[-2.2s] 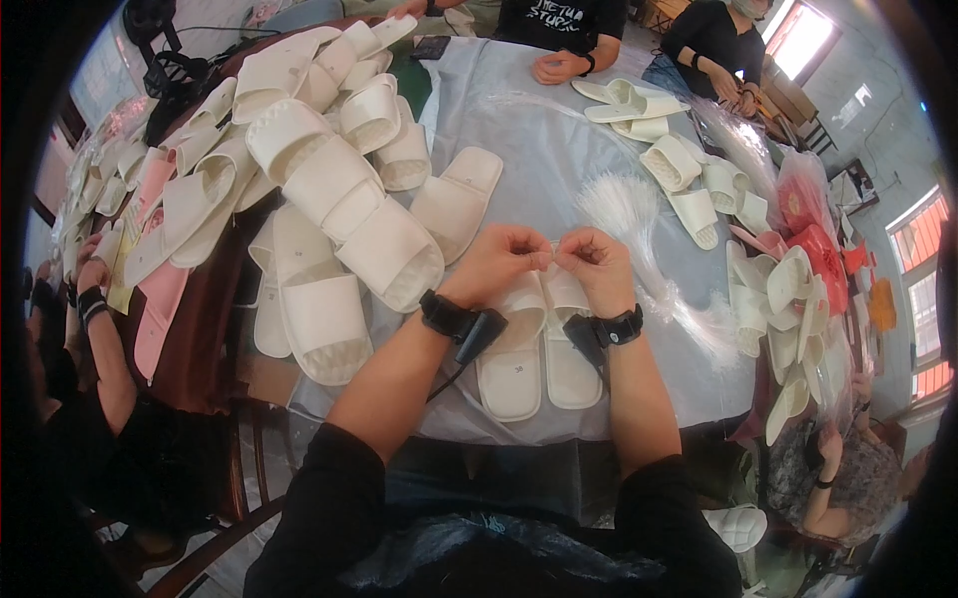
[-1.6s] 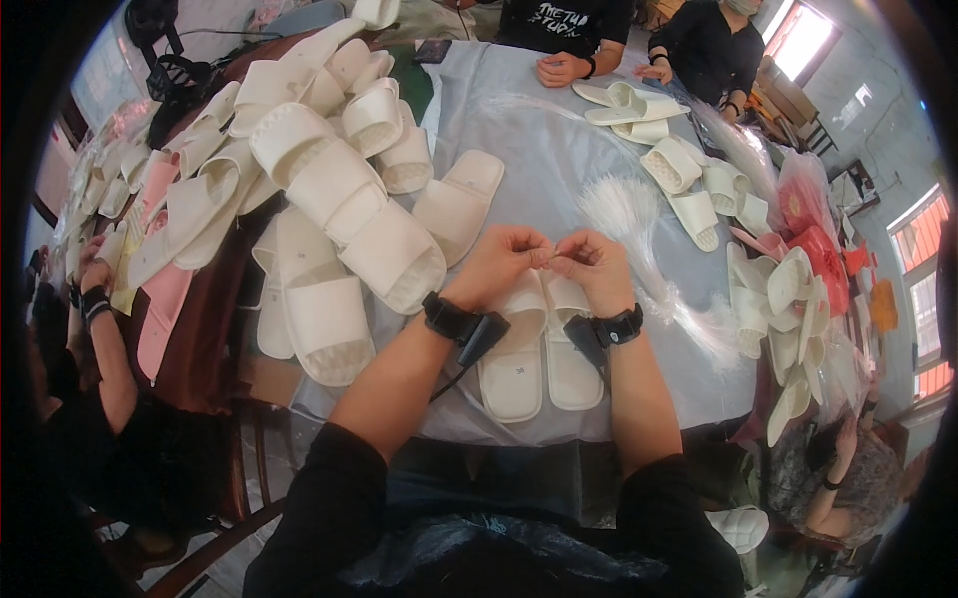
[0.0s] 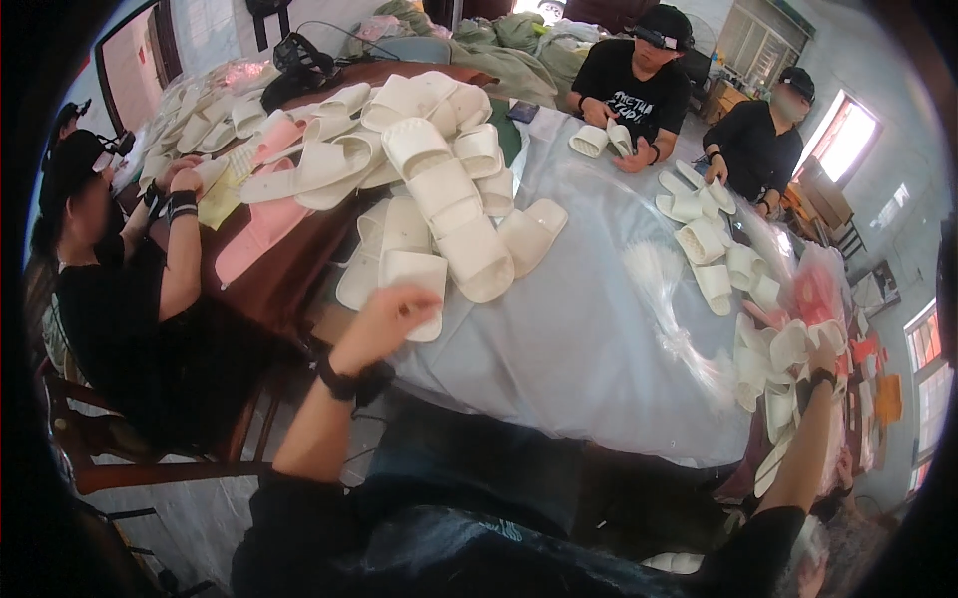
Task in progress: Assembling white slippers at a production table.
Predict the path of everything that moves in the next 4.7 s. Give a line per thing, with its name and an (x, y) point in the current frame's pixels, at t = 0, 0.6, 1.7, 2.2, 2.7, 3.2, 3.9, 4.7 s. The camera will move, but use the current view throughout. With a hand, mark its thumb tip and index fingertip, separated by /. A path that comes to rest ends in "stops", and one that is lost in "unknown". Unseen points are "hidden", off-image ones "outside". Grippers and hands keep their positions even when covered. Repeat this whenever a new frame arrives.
white slipper: (419, 154) (428, 149) (539, 361) (548, 382) (545, 347) (543, 330) (549, 320) (549, 320)
white slipper: (446, 194) (454, 189) (603, 368) (662, 393) (601, 349) stops
left hand: (415, 315)/(422, 302) (415, 160)/(392, 159) (580, 363)/(586, 324) (550, 374)/(561, 343) (561, 318)/(591, 310) (548, 362)/(575, 331) (578, 362)/(587, 323) (567, 391)/(581, 356)
right hand: (806, 336)/(817, 318) (608, 315)/(611, 284) (645, 383)/(650, 380) (737, 408)/(729, 410) (653, 300)/(656, 290) (594, 370)/(598, 335) (721, 378)/(725, 373) (694, 351)/(694, 351)

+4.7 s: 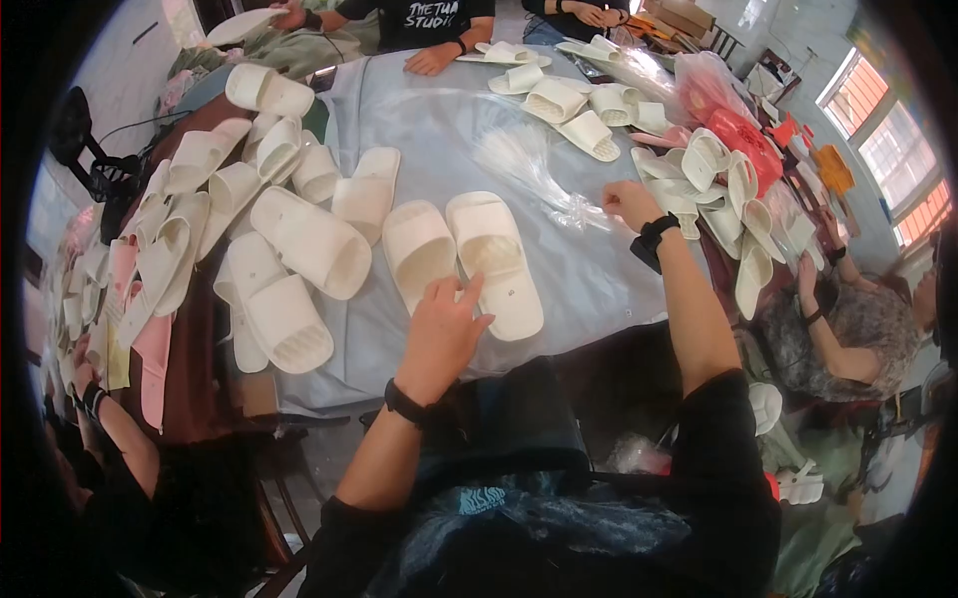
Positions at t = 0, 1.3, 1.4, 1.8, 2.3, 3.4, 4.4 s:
bundle of clear plastic ties: (554, 191) (543, 174) (545, 167) (542, 150) (546, 167) (544, 174) (567, 187)
thin clear plastic tie: hidden hidden hidden hidden (525, 129) hidden (414, 361)
left hand: (488, 320)/(481, 277) (486, 326)/(485, 297) (490, 325)/(490, 295) (495, 297)/(492, 271) (521, 118)/(515, 122) (191, 86)/(220, 73) (291, 348)/(328, 351)
right hand: (608, 207)/(609, 206) (578, 145)/(581, 150) (592, 123)/(591, 128) (596, 84)/(593, 91) (552, 144)/(552, 149) (553, 193)/(551, 181) (486, 366)/(477, 355)

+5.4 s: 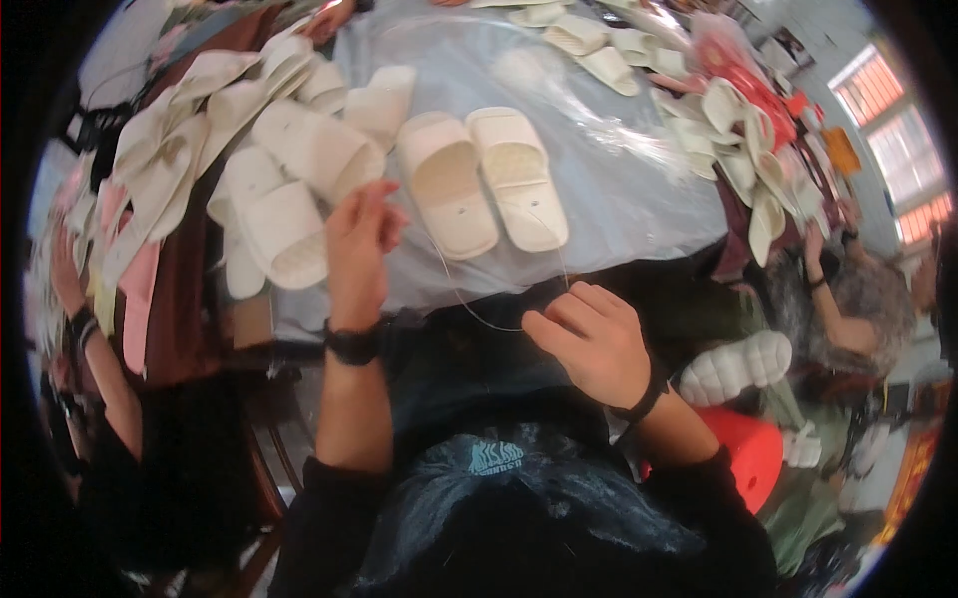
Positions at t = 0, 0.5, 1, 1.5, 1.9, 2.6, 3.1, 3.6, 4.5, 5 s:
thin clear plastic tie: (482, 320) (489, 268) (493, 251) (495, 254) (479, 224) hidden hidden hidden hidden hidden
left hand: (375, 189)/(392, 184) (458, 223)/(467, 207) (476, 238)/(474, 194) (461, 253)/(462, 243) (448, 227)/(453, 221) (406, 133)/(388, 135) (403, 131)/(401, 130) (415, 137)/(401, 134) (423, 113)/(430, 110) (444, 131)/(446, 128)
right hand: (550, 338)/(536, 321) (524, 275)/(520, 263) (523, 259)/(521, 253) (533, 250)/(531, 249) (511, 216)/(515, 217) (489, 191)/(482, 184) (484, 193)/(478, 184) stops

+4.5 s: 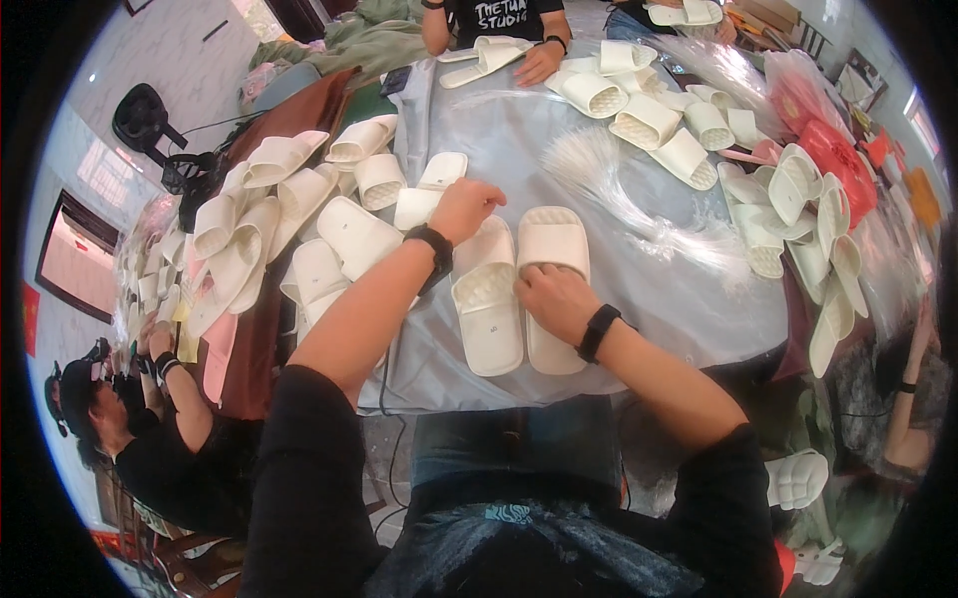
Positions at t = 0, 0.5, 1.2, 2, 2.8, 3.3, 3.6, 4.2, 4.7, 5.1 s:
thin clear plastic tie: hidden hidden (516, 197) (529, 206) (531, 209) (532, 209) (532, 209) (526, 216) stops
left hand: (490, 203)/(497, 199) (513, 219)/(515, 215) (504, 194)/(504, 188) (518, 207)/(526, 208) (520, 209)/(527, 211) unknown
right hand: (531, 299)/(531, 295) (534, 298)/(534, 293) (528, 194)/(526, 197) (534, 191)/(536, 185) (535, 194)/(539, 197) (534, 194)/(538, 199) (532, 198)/(534, 203) (527, 207)/(530, 212) (525, 212)/(531, 216) (525, 213)/(533, 220)

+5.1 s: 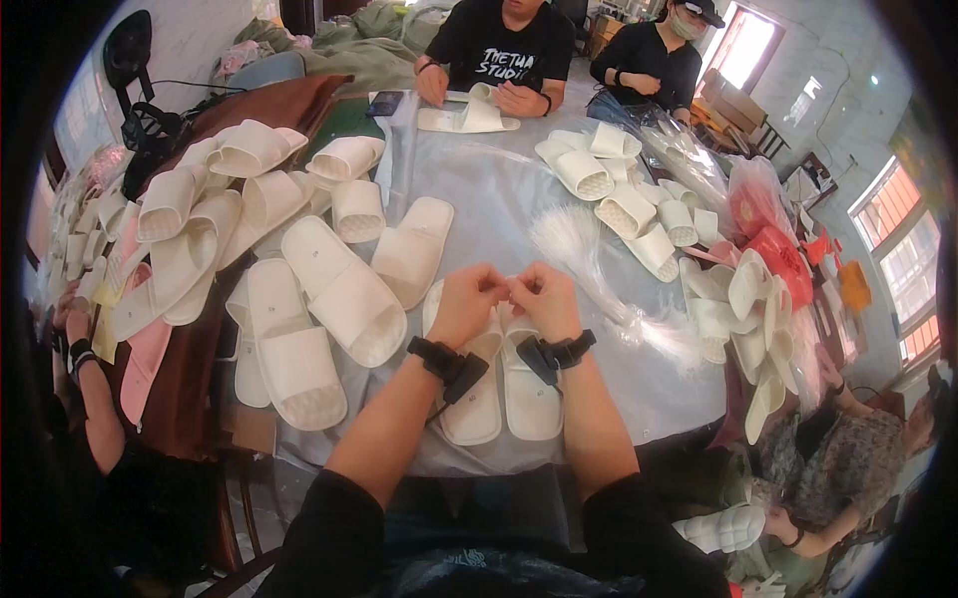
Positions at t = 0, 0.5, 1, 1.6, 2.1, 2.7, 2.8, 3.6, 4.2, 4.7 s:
white slipper: (467, 368) (467, 368) (470, 361) (770, 274) (743, 284) hidden hidden hidden hidden hidden
white slipper: (531, 368) (531, 368) (534, 325) (801, 268) (783, 282) hidden hidden hidden hidden hidden
white slipper: (293, 345) (293, 345) (293, 345) (293, 345) (293, 345) (293, 345) (299, 351) (511, 316) (516, 362) (524, 362)
white slipper: (343, 290) (343, 290) (343, 290) (343, 290) (343, 290) (343, 290) (341, 297) (442, 374) (456, 375) (460, 359)
left hand: (506, 290)/(503, 290) (494, 266)/(498, 255) (434, 317)/(443, 296) (439, 435)/(446, 423) (444, 429)/(448, 415) (344, 439)/(343, 422) (337, 442)/(337, 425) (374, 373)/(360, 329) (418, 373)/(423, 331) (433, 341)/(436, 306)
right hand: (511, 281)/(516, 289) (527, 353)/(527, 336) (478, 367)/(496, 332) (782, 269)/(795, 265) (756, 281)/(767, 258) (348, 337)/(313, 293) (348, 346)/(318, 303) (475, 336)/(475, 314) (531, 402)/(534, 373) (523, 418)/(538, 389)

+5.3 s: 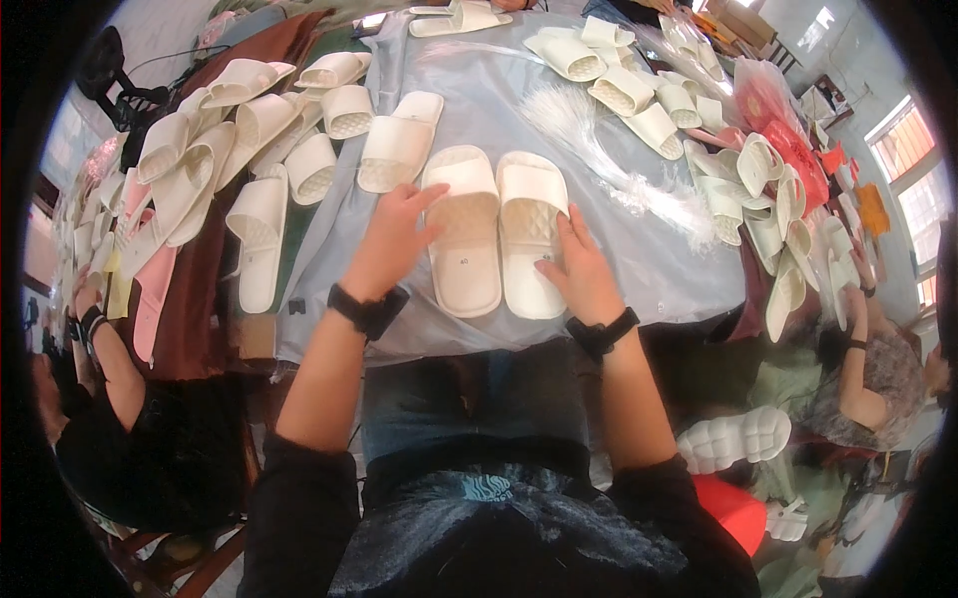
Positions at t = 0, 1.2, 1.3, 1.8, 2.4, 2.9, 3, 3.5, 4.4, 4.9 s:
bundle of clear plastic ties: (617, 167) (630, 151) (633, 153) (604, 178) (624, 195) (624, 195) (624, 195) (624, 195) (625, 182) (650, 184)
thin clear plastic tie: hidden hidden hidden hidden hidden hidden hidden hidden (880, 218) (832, 195)
left hand: (441, 229)/(448, 190) (525, 324)/(530, 278) (526, 321)/(529, 276) (579, 136)/(574, 124) (570, 88)/(562, 27) (639, 73)/outside (645, 97)/(683, 49) (642, 196)/(638, 192) (623, 193)/(619, 187) (640, 195)/(668, 151)
right hand: (543, 267)/(563, 217) (714, 18)/(687, 27) (723, 13)/(693, 20) (591, 152)/(589, 151) (661, 189)/(651, 176) (659, 192)/(661, 189) (658, 195)/(659, 189) (669, 184)/(667, 183) (898, 212)/(894, 214) (852, 192)/(848, 193)

